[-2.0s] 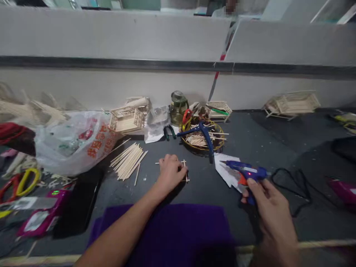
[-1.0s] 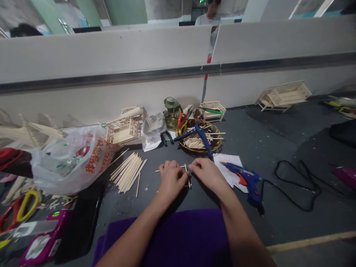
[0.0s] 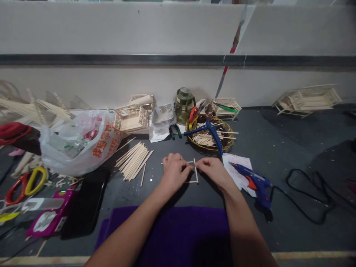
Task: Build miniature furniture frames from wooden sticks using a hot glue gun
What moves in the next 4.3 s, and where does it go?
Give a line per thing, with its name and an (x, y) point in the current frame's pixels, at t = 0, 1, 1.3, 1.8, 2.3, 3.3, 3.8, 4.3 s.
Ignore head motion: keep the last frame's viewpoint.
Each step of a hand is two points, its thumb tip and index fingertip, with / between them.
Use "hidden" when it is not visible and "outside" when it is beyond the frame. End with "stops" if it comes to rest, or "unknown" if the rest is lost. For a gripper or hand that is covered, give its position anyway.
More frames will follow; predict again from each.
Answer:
left hand: (192, 166)/(190, 171) (198, 173)/(194, 176) (197, 173)/(193, 177) (197, 172)/(193, 176) (190, 166)/(189, 168) (184, 161)/(184, 164) stops

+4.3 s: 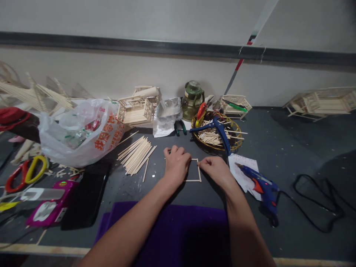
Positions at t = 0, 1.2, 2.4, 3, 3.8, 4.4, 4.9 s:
left hand: (190, 158)/(190, 162) (195, 180)/(192, 181) (195, 180)/(193, 184) (196, 181)/(192, 183) (175, 159)/(176, 161) stops

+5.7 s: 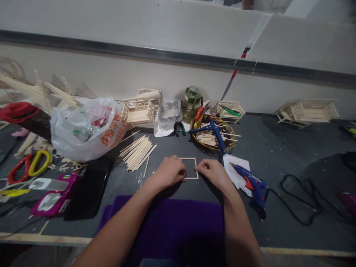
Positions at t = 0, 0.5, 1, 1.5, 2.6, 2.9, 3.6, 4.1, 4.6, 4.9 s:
short wooden stick: (146, 167) hidden hidden hidden (153, 163) (168, 158) (166, 170) (165, 167) stops
left hand: (185, 179)/(183, 179) (184, 157)/(181, 159) (174, 142)/(172, 137) (168, 140)/(166, 131) (149, 166)/(148, 170) (164, 163)/(164, 168) (160, 168)/(163, 164) (167, 172)/(162, 177) stops
right hand: (196, 167)/(201, 173) (226, 147)/(219, 152) (262, 151)/(249, 152) (248, 150)/(239, 146) (204, 153)/(202, 147) (188, 150)/(186, 149) (165, 161)/(168, 162) (166, 162)/(168, 164) (168, 162)/(170, 167) (170, 165)/(168, 168)

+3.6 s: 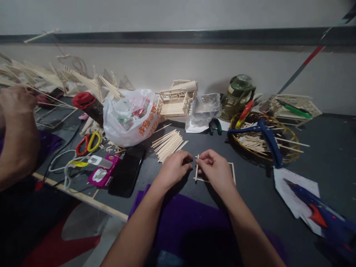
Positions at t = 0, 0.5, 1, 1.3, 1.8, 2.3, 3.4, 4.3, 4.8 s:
short wooden stick: (197, 168) (195, 165) (195, 165) (196, 165) (196, 165) (190, 161) (194, 161) stops
left hand: (190, 165)/(193, 161) (197, 171)/(191, 174) (194, 170)/(191, 174) (194, 169)/(191, 174) (197, 167)/(190, 172) (190, 163)/(187, 169) (193, 161)/(193, 157) (198, 158)/(199, 158) (197, 158)/(199, 157)
right hand: (196, 159)/(199, 160) (197, 161)/(199, 163) (199, 161)/(201, 166) (201, 164)/(198, 166) (201, 165)/(197, 164) (212, 158)/(208, 158) (237, 164)/(239, 173) (235, 167)/(236, 173) (235, 168)/(237, 173)

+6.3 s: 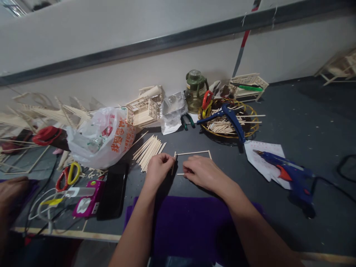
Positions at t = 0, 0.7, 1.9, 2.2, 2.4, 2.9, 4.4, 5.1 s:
right hand: (187, 174)/(189, 174) (187, 173)/(187, 175) (187, 173)/(188, 174) (186, 172)/(188, 174) (187, 171)/(188, 174) (211, 144)/(210, 147) (215, 147)/(215, 151) (187, 154)/(188, 155)

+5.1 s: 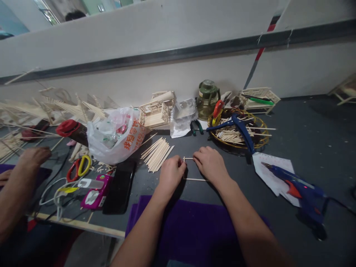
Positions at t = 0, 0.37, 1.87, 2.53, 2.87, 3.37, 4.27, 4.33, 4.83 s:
right hand: (195, 158)/(196, 160) (196, 157)/(196, 160) (188, 180)/(192, 178) (188, 179)/(192, 180) (189, 178)/(191, 180) (221, 150)/(220, 153) (216, 164)/(222, 170) (216, 164)/(222, 170) (220, 159)/(226, 167)

